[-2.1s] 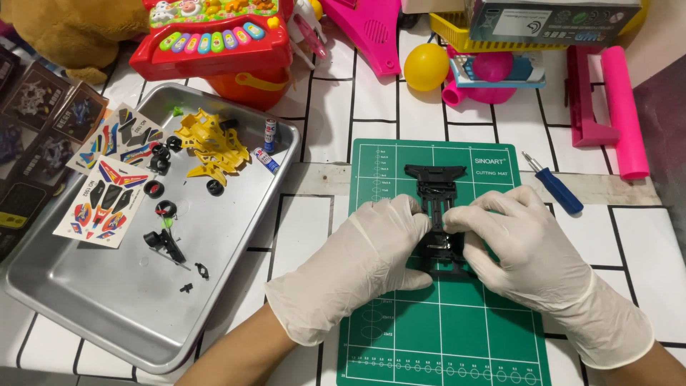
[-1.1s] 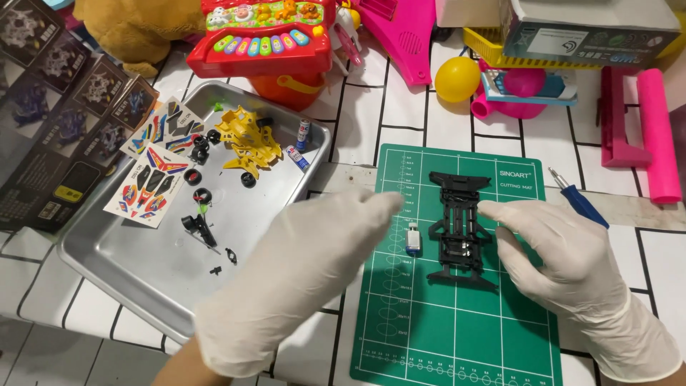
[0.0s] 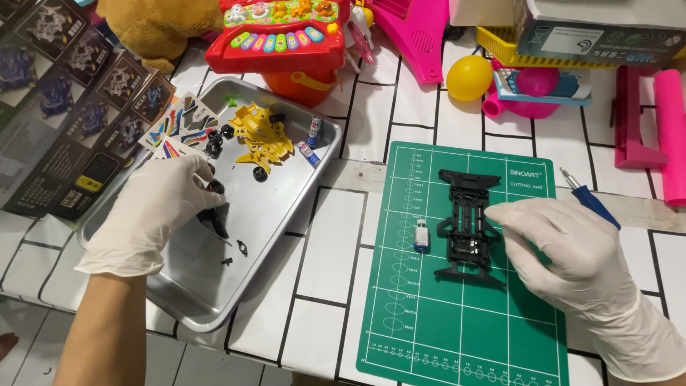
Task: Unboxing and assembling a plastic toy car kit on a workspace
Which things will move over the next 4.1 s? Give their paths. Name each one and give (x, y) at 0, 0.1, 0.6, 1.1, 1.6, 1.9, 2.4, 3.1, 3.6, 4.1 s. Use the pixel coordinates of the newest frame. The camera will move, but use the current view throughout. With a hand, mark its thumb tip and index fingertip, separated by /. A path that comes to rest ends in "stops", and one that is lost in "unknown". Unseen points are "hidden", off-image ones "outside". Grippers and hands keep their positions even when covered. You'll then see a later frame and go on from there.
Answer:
yellow car body shell: (263, 132) (263, 132) (263, 132) (263, 132) (263, 132) (263, 132) (264, 131) (224, 121) (188, 181) (161, 246)
sticker sheet with red and blue decals and white back: (171, 151) (171, 151) (172, 154) (167, 184) stops
left hand: (218, 205)/(211, 181) (213, 206)/(213, 188) (204, 197)/(204, 185) (202, 242)/(213, 212) (209, 160)/(214, 126) (220, 161)/(224, 154) (236, 157)/(248, 132) (203, 126)/(212, 113) (178, 159)/(205, 151) (158, 231)/(187, 217)
right hand: (512, 223)/(494, 214) (515, 223)/(493, 214) (509, 223)/(491, 216) (508, 226)/(489, 218) (507, 227)/(489, 218) (509, 226)/(490, 219) (501, 228)/(486, 222) (502, 229)/(485, 221) (497, 232)/(483, 224) (494, 234)/(480, 226)

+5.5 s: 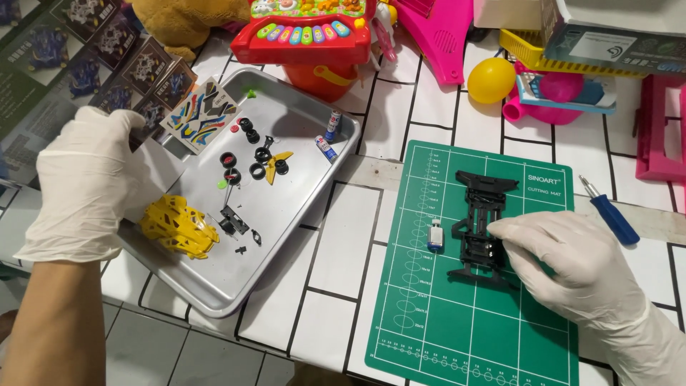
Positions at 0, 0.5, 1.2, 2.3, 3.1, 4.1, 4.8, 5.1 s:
sticker sheet with red and blue decals and white back: (152, 175) (137, 177) stops
sticker sheet with blue, yellow and black decals: (200, 115) (200, 93) (223, 112) stops
small yellow spoiler: (274, 165) (274, 165) (265, 151) (304, 125) stops
black wheel with axle and red gear: (233, 176) (233, 176) hidden (230, 172) (251, 163) hidden (265, 179) (265, 179)
left hand: (131, 163)/(139, 126) (185, 130)/(180, 101) (253, 156)/(261, 155) (217, 184)/(230, 171) (235, 161)/(245, 163) (302, 204)/(310, 202) (478, 217)/(483, 201) (471, 221)/(494, 191)
right hand: (507, 242)/(495, 231) (509, 242)/(496, 232) (505, 243)/(490, 231) (504, 245)/(489, 233) (503, 245)/(489, 234) (502, 244)/(490, 235) (543, 210)/(537, 201) (499, 236)/(495, 209)

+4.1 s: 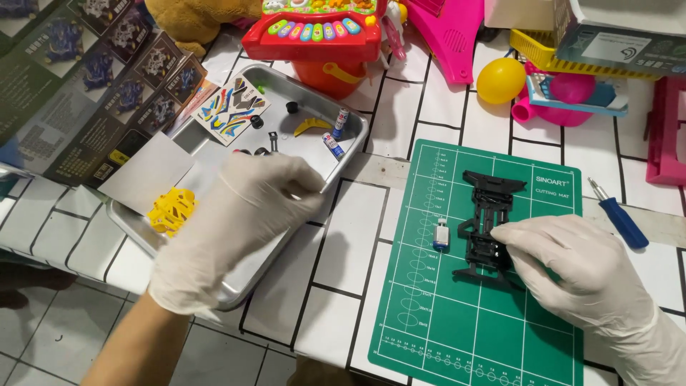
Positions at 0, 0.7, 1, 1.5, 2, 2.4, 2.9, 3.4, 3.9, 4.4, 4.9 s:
left hand: (311, 202)/(319, 201) (488, 219)/(493, 203) (480, 223)/(505, 193) (492, 230)/(511, 204) (490, 236)/(516, 198) (469, 283)/(493, 194) (471, 287)/(496, 186) stops
right hand: (511, 247)/(499, 237) (554, 213)/(548, 204) (508, 239)/(504, 211) (502, 241)/(509, 225) (505, 238)/(508, 220) (495, 249)/(498, 208) (495, 249)/(503, 207) (492, 243)/(494, 204) (491, 240)/(492, 202) (482, 245)/(491, 199) (487, 241)/(490, 197)

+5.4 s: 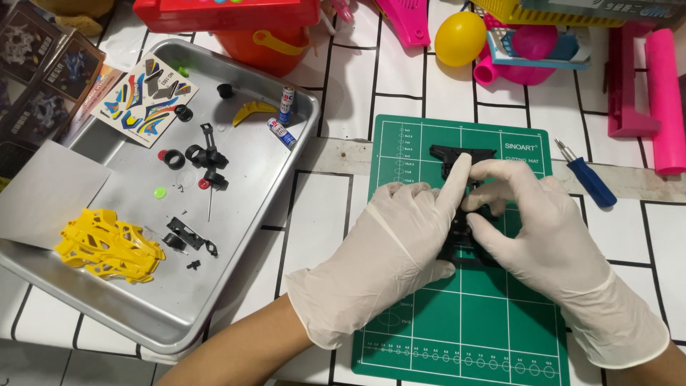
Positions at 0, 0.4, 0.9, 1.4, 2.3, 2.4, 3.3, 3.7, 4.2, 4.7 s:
small black plastic clip: (193, 264) (193, 264) (193, 264) (193, 264) (193, 264) (193, 264) hidden hidden (503, 188) (494, 202)
left hand: (451, 271)/(464, 159) (449, 271)/(463, 161) (451, 271)/(463, 160) (448, 274)/(463, 158) (417, 174)/(433, 164) (358, 179)/(388, 177) (198, 272)/(194, 269) (319, 295)/(332, 237) (491, 191)/(501, 177) (484, 210)/(488, 190)
right hand: (472, 220)/(471, 172) (475, 220)/(465, 182) (490, 204)/(490, 166) (493, 196)/(495, 161) (513, 188)/(505, 160) (519, 184)/(511, 158) (525, 181)/(515, 162) (525, 184)/(514, 168) (505, 209)/(515, 168) (493, 203)/(500, 193)

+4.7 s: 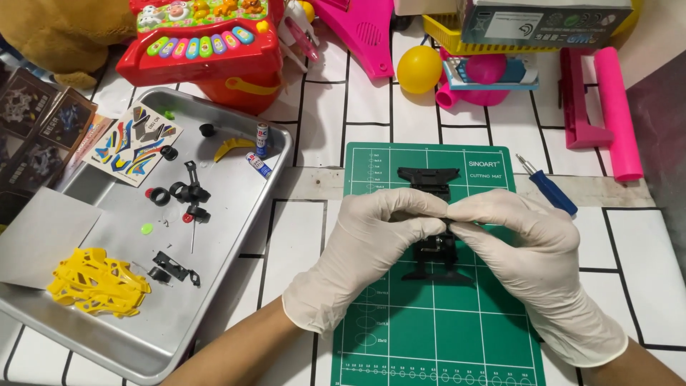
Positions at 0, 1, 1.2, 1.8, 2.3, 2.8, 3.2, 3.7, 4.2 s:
small black plastic clip: (446, 221) (441, 181) hidden hidden hidden hidden hidden hidden hidden
left hand: (442, 228)/(444, 209) (418, 215)/(419, 174) (415, 218)/(420, 180) (417, 217)/(418, 180) (420, 219)/(415, 185) (423, 225)/(416, 181) stops
right hand: (450, 222)/(453, 212) (451, 194)/(443, 167) (447, 185)/(433, 160) (442, 186)/(427, 168) (440, 187)/(424, 168) (439, 183)/(423, 168) (438, 181)/(422, 172) stops

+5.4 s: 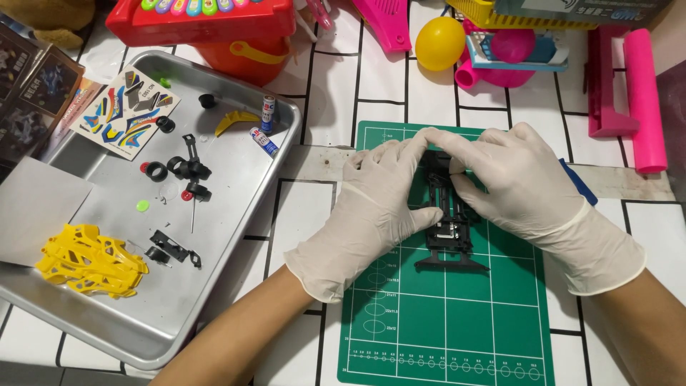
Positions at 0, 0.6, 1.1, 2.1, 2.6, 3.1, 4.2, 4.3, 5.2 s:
left hand: (437, 217)/(427, 136) (436, 216)/(426, 127) (437, 219)/(428, 129) (434, 215)/(428, 168) (435, 213)/(421, 176) (435, 213)/(426, 167) (406, 164)/(391, 180) (385, 149)/(375, 176) (187, 200)/(184, 161)
right hand: (460, 162)/(426, 137) (452, 158)/(427, 135) (452, 158)/(433, 139) (451, 179)/(438, 141) (452, 172)/(438, 136) (455, 173)/(440, 130) (510, 184)/(509, 145) (513, 186)/(509, 153) (520, 188)/(514, 165)

